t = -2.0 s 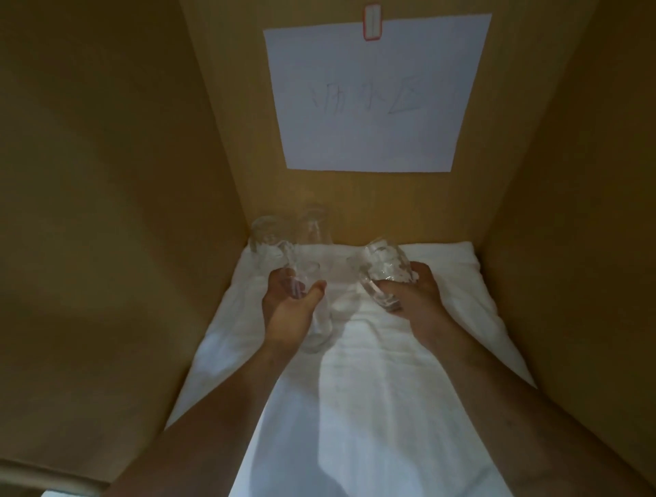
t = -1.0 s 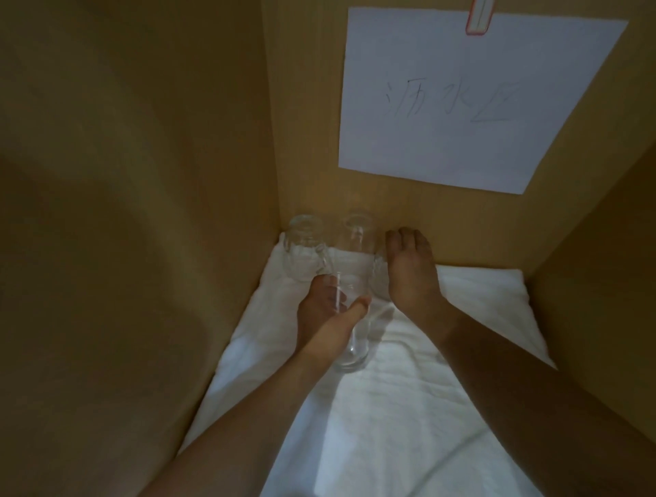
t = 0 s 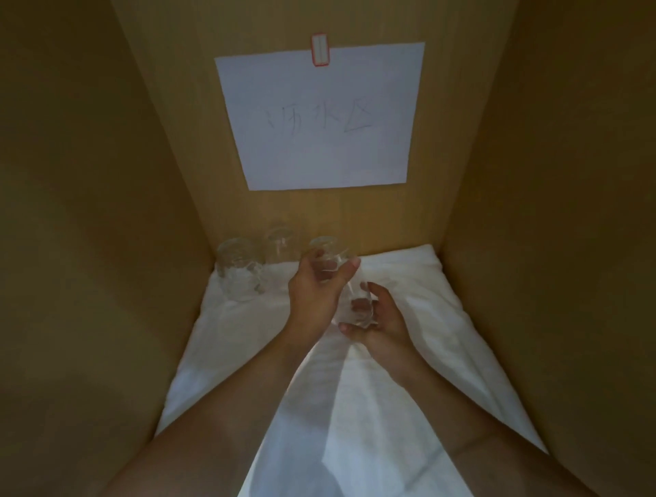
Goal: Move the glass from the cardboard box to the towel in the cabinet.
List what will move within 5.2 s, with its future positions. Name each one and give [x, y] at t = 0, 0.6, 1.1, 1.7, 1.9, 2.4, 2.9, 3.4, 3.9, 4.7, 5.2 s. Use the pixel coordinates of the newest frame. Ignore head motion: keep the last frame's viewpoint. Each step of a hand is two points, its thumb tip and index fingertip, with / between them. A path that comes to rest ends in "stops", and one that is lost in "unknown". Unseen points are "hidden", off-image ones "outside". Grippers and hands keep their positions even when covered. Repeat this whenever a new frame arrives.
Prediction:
tall clear glass: [346, 292] [401, 259] [378, 251] [367, 245] [367, 246] [367, 246] [367, 246] [367, 246] [367, 246] hidden hidden
left hand: [356, 258]/[329, 252] [344, 286]/[332, 242] [321, 273]/[331, 243] [333, 276]/[330, 237] [326, 277]/[318, 243] [286, 338]/[268, 307] [235, 451]/[213, 406] outside outside outside outside
right hand: [336, 327]/[359, 286] [389, 267]/[410, 227] [365, 257]/[372, 227] [360, 256]/[364, 220] [355, 256]/[364, 225] [312, 324]/[316, 288] [271, 421]/[277, 364] outside outside outside outside

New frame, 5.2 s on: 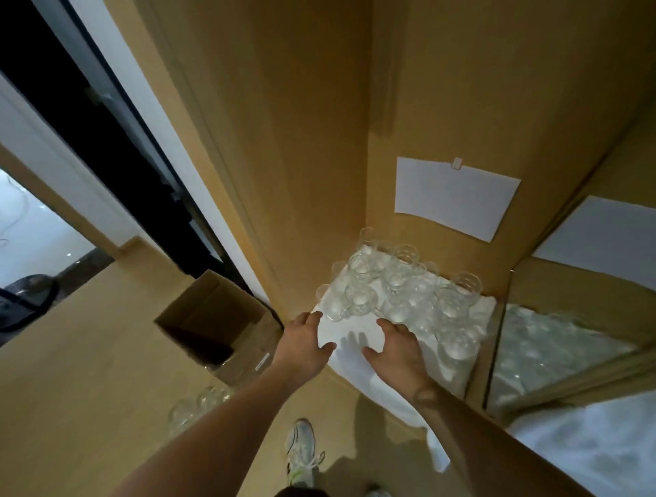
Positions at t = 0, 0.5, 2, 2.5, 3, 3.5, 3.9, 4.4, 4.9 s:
glass mug with red sticker: [393, 309] [393, 309] [393, 309] [359, 307] [381, 268] [417, 221] [479, 250] outside outside
tall clear glass: [330, 301] [330, 301] [324, 302] [318, 306] [329, 256] [319, 188] [315, 219] outside hidden
left hand: [334, 340]/[320, 311] [313, 316]/[306, 293] [340, 302]/[318, 297] [333, 310]/[312, 297] [342, 267]/[326, 249] [335, 171]/[319, 138] [335, 159]/[335, 138] outside unknown
right hand: [362, 345]/[378, 320] [338, 328]/[360, 312] [346, 311]/[347, 314] [350, 321]/[352, 324] [371, 273]/[368, 290] [414, 228]/[399, 259] [498, 288]/[467, 341] outside unknown

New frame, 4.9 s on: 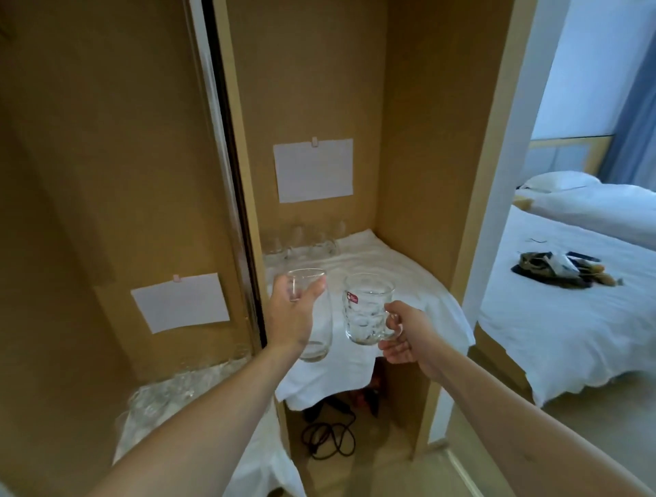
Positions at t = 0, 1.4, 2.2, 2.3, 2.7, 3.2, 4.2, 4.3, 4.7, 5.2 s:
glass mug with red sticker: [368, 309] [372, 262] [369, 264] [368, 265] [374, 261] [376, 241] [360, 237] stops
tall clear glass: [311, 315] [339, 257] [343, 259] [342, 260] [342, 261] [345, 253] [345, 239] stops
left hand: [324, 275]/[310, 282] [352, 249]/[332, 243] [352, 264]/[332, 251] [352, 264]/[330, 252] [352, 265]/[329, 253] [354, 248]/[335, 243] [355, 235]/[340, 233] [355, 236]/[341, 233] stops
right hand: [385, 308]/[397, 329] [377, 262]/[376, 273] [372, 276]/[371, 262] [373, 279]/[371, 263] [372, 276]/[373, 259] [373, 244]/[381, 239] [364, 240]/[356, 220] [364, 240]/[355, 220] [357, 241]/[355, 217] [351, 265]/[345, 249]

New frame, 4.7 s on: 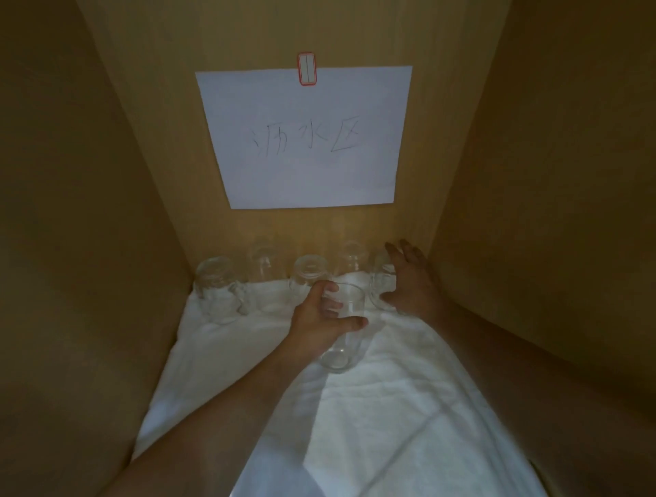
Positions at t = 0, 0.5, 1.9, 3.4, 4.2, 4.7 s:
tall clear glass: [342, 327] [339, 335] [211, 311] [202, 325] stops
left hand: [366, 321]/[340, 291] [365, 339]/[329, 311] [249, 412]/[235, 394] [271, 460]/[250, 418] outside outside
right hand: [381, 296]/[389, 244] [348, 373]/[345, 333] [207, 343]/[189, 289] [299, 442]/[305, 365] outside outside

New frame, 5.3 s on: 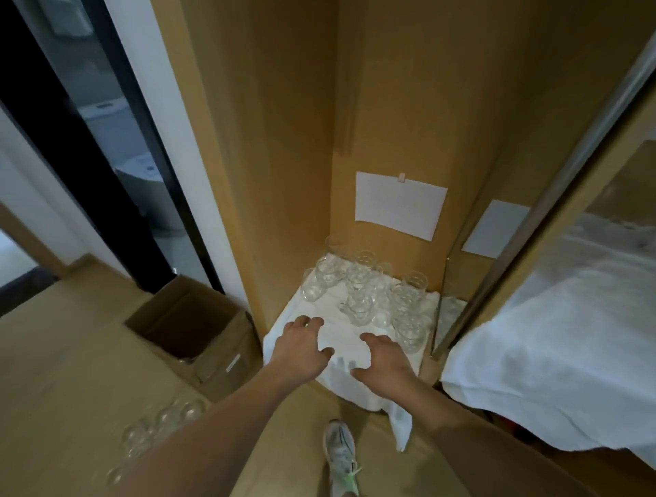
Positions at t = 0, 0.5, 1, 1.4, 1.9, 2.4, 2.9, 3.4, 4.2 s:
dimpled glass mug: [358, 307] [358, 307] [358, 307] [358, 307] [358, 307] [358, 307] [350, 282] [357, 209] [362, 178]
tall clear glass: [313, 285] [313, 285] [313, 285] [313, 285] [313, 285] [308, 284] [312, 260] [313, 194] [289, 158]
left hand: [332, 344]/[321, 317] [317, 290]/[305, 273] [317, 277]/[306, 265] [313, 278]/[301, 269] [321, 287]/[299, 273] [319, 287]/[307, 275] [323, 263]/[313, 245] [325, 191]/[306, 178] [296, 125]/[286, 113]
right hand: [349, 366]/[362, 332] [339, 304]/[349, 289] [333, 300]/[346, 293] [324, 297]/[335, 302] [334, 295]/[339, 302] [336, 314]/[335, 317] [345, 288]/[345, 294] [356, 213]/[359, 215] [365, 174]/[358, 192]

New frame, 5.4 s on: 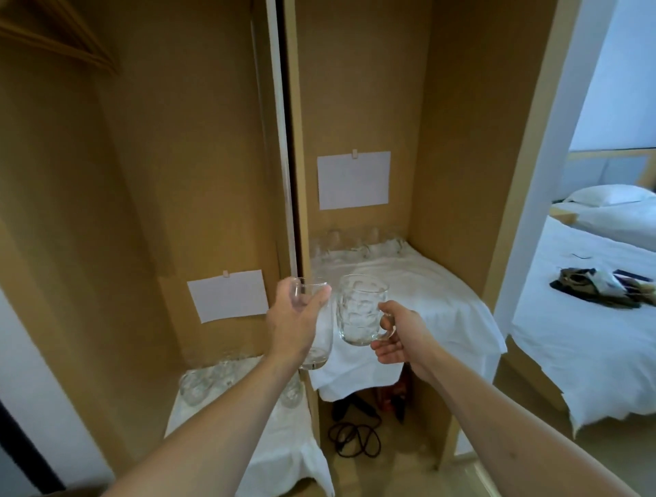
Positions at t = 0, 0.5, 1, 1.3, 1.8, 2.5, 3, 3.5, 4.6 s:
dimpled glass mug: [363, 312] [402, 301] [403, 277] [397, 277] [392, 270] [387, 275] [385, 274] [386, 255] [361, 259]
tall clear glass: [313, 325] [355, 300] [363, 273] [360, 273] [361, 269] [364, 273] [358, 274] [351, 255] [338, 248]
left hand: [325, 285]/[310, 286] [372, 272]/[351, 269] [377, 256]/[356, 252] [373, 262]/[351, 257] [374, 262]/[352, 257] [378, 275]/[353, 263] [379, 285]/[349, 273] [367, 263]/[341, 255] [339, 249]/[343, 235]
right hand: [380, 306]/[387, 330] [413, 296]/[421, 315] [410, 272]/[411, 287] [402, 275]/[401, 289] [398, 271]/[398, 282] [396, 283]/[393, 271] [389, 284]/[388, 271] [390, 262]/[393, 248] [362, 260]/[349, 241]

